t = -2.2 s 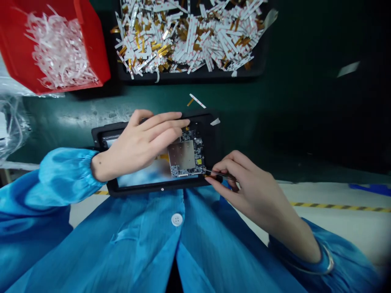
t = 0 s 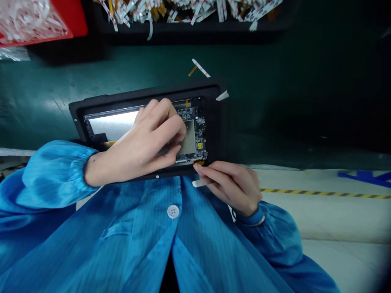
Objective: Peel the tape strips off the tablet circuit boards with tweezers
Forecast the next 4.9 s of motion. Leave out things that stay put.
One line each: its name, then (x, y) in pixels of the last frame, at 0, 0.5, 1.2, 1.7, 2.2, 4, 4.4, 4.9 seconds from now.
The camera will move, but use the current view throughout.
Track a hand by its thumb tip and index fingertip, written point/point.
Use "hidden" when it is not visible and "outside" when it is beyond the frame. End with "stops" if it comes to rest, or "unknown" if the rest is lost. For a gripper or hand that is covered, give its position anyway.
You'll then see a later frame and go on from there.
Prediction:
metal tweezers: (205, 181) (199, 175) (202, 180) (200, 179) (223, 163) outside outside outside
left hand: (180, 144)/(177, 142) (178, 144)/(178, 142) (178, 144)/(179, 141) (176, 144)/(179, 140) (183, 159)/(193, 157) unknown
right hand: (200, 169)/(198, 168) (200, 170)/(196, 165) (203, 171)/(197, 165) (201, 171)/(197, 165) (200, 160)/(214, 159) unknown

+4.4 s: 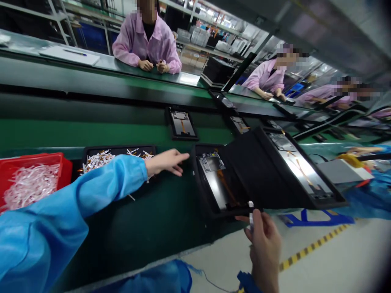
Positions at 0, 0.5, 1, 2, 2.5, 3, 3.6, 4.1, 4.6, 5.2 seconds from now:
metal tweezers: (251, 220) (244, 231) (276, 245) (135, 194) (136, 195) (150, 187) (140, 210) (151, 216) (153, 215) (153, 220)
open tablet in black tray: (219, 181) (216, 181) (187, 201) (105, 259) (111, 254) stops
white strip with amber tail: (131, 197) (131, 197) (130, 198) (128, 200) (131, 194) (141, 188) (127, 227) (130, 229) (138, 219) (139, 219)
right hand: (253, 208)/(249, 211) (244, 216)/(244, 216) (263, 237)/(264, 249) (132, 200)/(134, 202) (129, 197)/(133, 196) (142, 189)/(144, 187) (127, 219)/(130, 217) (139, 226)/(137, 225) (144, 216)/(142, 217) (148, 217)/(143, 220)

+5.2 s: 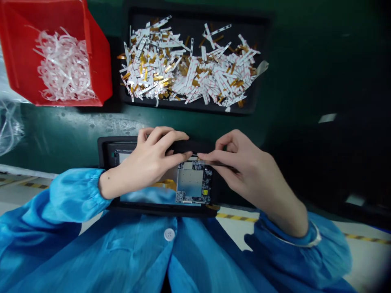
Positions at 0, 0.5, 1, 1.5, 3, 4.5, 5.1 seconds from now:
metal tweezers: (219, 164) (229, 167) (251, 136) (247, 137) (299, 165) (218, 231) (207, 233)
white strip with amber tail: (195, 155) (199, 157) (206, 161) (203, 159) (203, 159) (205, 163) (205, 163)
left hand: (174, 154)/(191, 153) (185, 161)/(194, 154) (188, 169)/(201, 161) (186, 176)/(197, 167) (181, 172)/(201, 166) (194, 154)/(201, 148) (203, 195)/(204, 192)
right hand: (212, 159)/(201, 158) (220, 167)/(207, 156) (225, 142)/(240, 140) (216, 146)/(239, 139) (273, 161)/(275, 168) (209, 214)/(206, 216) (203, 213)/(197, 217)

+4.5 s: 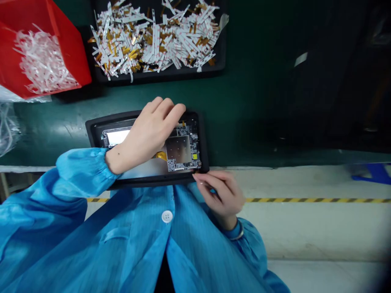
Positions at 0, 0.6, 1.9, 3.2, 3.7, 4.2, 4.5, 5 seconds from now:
metal tweezers: (210, 187) (201, 194) (203, 187) (212, 153) outside (365, 155) (382, 136) (282, 170)
open tablet in black tray: (150, 150) (150, 150) (148, 150) (146, 147) (146, 157) outside hidden hidden
open tablet in black tray: hidden hidden hidden hidden outside (388, 59) (372, 65) (339, 92)
left hand: (173, 119)/(181, 114) (190, 158)/(191, 155) (180, 158)/(177, 155) (180, 172)/(185, 173) (121, 152)/(106, 127) outside outside (301, 97)/(283, 88)
right hand: (200, 176)/(196, 176) (196, 177)/(189, 181) (196, 176)/(191, 176) (187, 166)/(212, 163) outside outside/(366, 133) outside/(358, 132) (387, 114)/(335, 126)

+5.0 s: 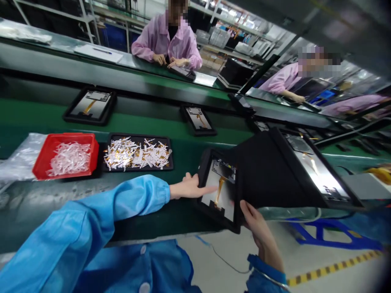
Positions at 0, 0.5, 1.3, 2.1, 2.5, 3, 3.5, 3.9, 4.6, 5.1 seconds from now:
metal tweezers: (215, 233) (159, 272) hidden (152, 155) (164, 173) (162, 186) (158, 192) (173, 171) (167, 169) (168, 168)
open tablet in black tray: (220, 188) (129, 218) (128, 223) (131, 225) (131, 225) (131, 225) (132, 222) stops
white strip with amber tail: hidden hidden (154, 145) (143, 166) (149, 179) (151, 190) (150, 190) (152, 188) stops
left hand: (208, 189)/(203, 183) (112, 205)/(119, 185) (109, 205)/(124, 187) (145, 171)/(137, 179) (142, 180)/(144, 184) (103, 169)/(107, 167) (137, 193)/(146, 189) (143, 191)/(149, 187) (146, 195)/(155, 188) (144, 203)/(153, 197)
right hand: (238, 199)/(234, 203) outside/(141, 258) (156, 147)/(154, 147) (140, 162)/(143, 156) (153, 176)/(149, 175) (159, 187)/(153, 188) (159, 187)/(152, 191) (167, 171)/(162, 178) (157, 179)/(166, 171) (157, 177)/(167, 170)

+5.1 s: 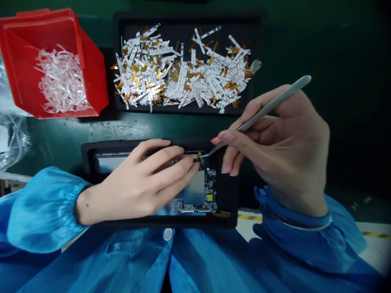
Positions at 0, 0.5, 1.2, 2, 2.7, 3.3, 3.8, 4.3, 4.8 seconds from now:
metal tweezers: (258, 116) (261, 118) (251, 189) (244, 244) (231, 249) (218, 248) (218, 253) (216, 251) (215, 248)
open tablet in black tray: (161, 184) (160, 183) (155, 181) (157, 183) (157, 174) (157, 177) (153, 174) stops
left hand: (178, 181)/(195, 168) (178, 181)/(196, 165) (178, 177)/(198, 167) (180, 157)/(193, 153) (210, 205)/(211, 193) (192, 202)/(193, 204) (192, 218)/(198, 212) (185, 216)/(202, 207) (184, 222)/(200, 210)

